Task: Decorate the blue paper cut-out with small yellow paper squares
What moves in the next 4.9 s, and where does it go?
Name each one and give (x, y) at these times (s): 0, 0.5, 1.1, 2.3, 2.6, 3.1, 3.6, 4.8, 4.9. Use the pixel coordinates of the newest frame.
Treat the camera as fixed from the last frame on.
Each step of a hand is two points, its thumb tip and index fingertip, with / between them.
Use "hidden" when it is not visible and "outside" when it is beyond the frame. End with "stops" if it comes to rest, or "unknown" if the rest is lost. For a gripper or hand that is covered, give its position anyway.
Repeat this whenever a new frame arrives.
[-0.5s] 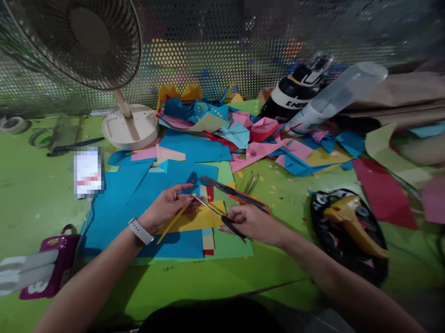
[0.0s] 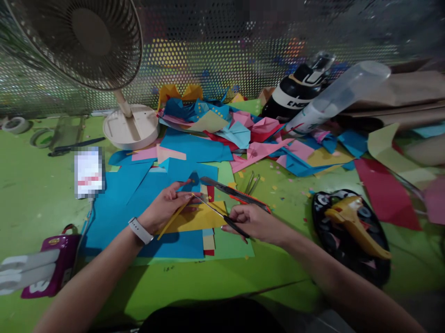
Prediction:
thin yellow paper strip: (174, 218) (177, 219) (178, 218) (179, 223) (178, 219) (183, 223) (182, 223) (177, 219) (177, 219)
left hand: (194, 193)/(194, 184) (192, 193)/(190, 177) (193, 195)/(189, 177) (195, 198)/(187, 176) (196, 197)/(196, 185) (197, 197)/(197, 199) stops

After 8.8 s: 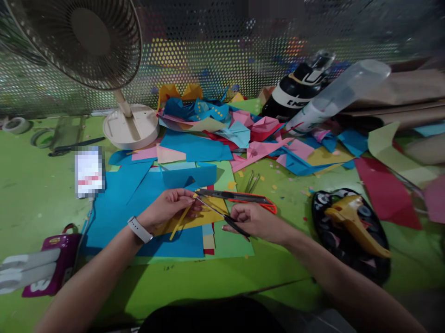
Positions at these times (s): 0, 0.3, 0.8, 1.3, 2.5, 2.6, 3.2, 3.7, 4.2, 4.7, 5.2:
black-handled scissors: (225, 217) (225, 217) (223, 217) (225, 214) (226, 218) (226, 218) (224, 219) (224, 216) (241, 193) (253, 176) hidden
left hand: (198, 199)/(198, 201) (198, 199)/(198, 199) (194, 199)/(198, 195) (195, 197)/(197, 189) (196, 199)/(198, 187) (197, 199)/(198, 187) (197, 200)/(196, 189) (195, 197)/(195, 187) (185, 183)/(187, 178) (156, 176)/(161, 166) (163, 180)/(161, 162)

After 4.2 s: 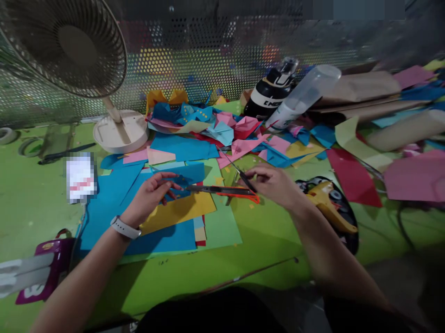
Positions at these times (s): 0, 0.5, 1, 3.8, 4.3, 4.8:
black-handled scissors: (229, 189) (241, 174) hidden (240, 174) stops
blue paper cut-out: (181, 175) (181, 175) (178, 178) (165, 179) (161, 168) (162, 161)
left hand: (174, 181)/(177, 177) (147, 177)/(152, 168) (154, 181)/(152, 164) (151, 192)/(146, 182) (146, 187)/(138, 172) (144, 182)/(138, 173)

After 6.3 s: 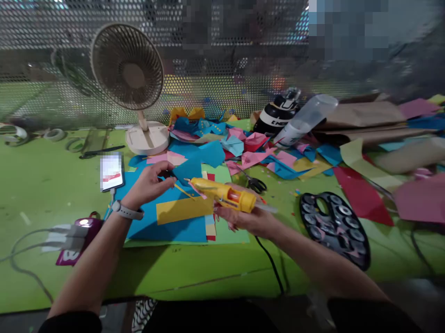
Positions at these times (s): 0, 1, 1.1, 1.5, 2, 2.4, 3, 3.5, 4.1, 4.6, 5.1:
blue paper cut-out: (197, 162) (201, 175) (201, 174) (200, 175) (198, 175) (197, 177) (196, 171) stops
yellow glue gun: (226, 196) (214, 191) (214, 191) (213, 191) (209, 190) (259, 195) (344, 215) (339, 218) (352, 214) stops
orange and black box cutter: (236, 193) (236, 193) (236, 193) (236, 193) (236, 193) (236, 193) (236, 193) (236, 193) (239, 192) (216, 201) (217, 203)
left hand: (177, 180)/(176, 177) (175, 187)/(177, 184) (174, 187)/(177, 184) (174, 186)/(176, 184) (174, 186)/(176, 183) (172, 183)/(173, 180) (170, 174)/(171, 174) (169, 173)/(170, 174) (171, 172)/(171, 174) (170, 172)/(170, 173) (173, 174)/(173, 174)
right hand: (215, 213)/(218, 207) (207, 214)/(217, 207) (207, 215)/(219, 207) (206, 214)/(218, 207) (205, 215)/(219, 208) (246, 211)/(248, 202) (333, 224)/(340, 221) (341, 218)/(342, 212) (257, 202)/(255, 191) (229, 210)/(230, 205) (245, 199)/(239, 202)

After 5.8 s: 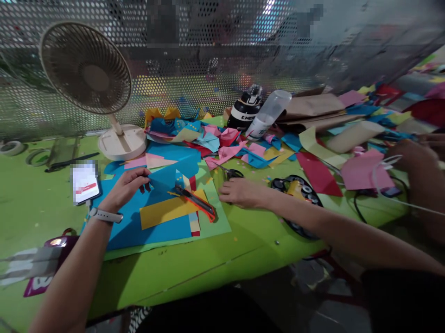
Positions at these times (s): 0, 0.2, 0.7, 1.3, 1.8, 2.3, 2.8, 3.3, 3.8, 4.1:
blue paper cut-out: (174, 173) (173, 173) (172, 173) (172, 173) (173, 173) (173, 172) (178, 182) (173, 191) (181, 200) (181, 200)
metal tweezers: (224, 179) (224, 181) (240, 182) (248, 165) (239, 168) (242, 169) (226, 165) (196, 170) (193, 174) (193, 173)
small yellow paper square: hidden hidden hidden hidden (215, 176) (218, 174) (201, 177) (166, 189) (166, 196) (167, 197)
left hand: (151, 179)/(151, 180) (151, 179)/(151, 179) (151, 179)/(151, 178) (151, 178)/(152, 178) (152, 178)/(153, 178) (152, 179)/(152, 179) (154, 186)/(155, 185) (157, 187)/(158, 186) (163, 193)/(166, 194) (164, 194)/(165, 196)
right hand: (229, 198)/(224, 201) (231, 197)/(227, 200) (235, 176)/(233, 168) (236, 163)/(236, 166) (228, 167)/(229, 171) (231, 166)/(232, 169) (215, 160)/(217, 163) (190, 163)/(194, 166) (187, 168)/(192, 171) (187, 169)/(192, 171)

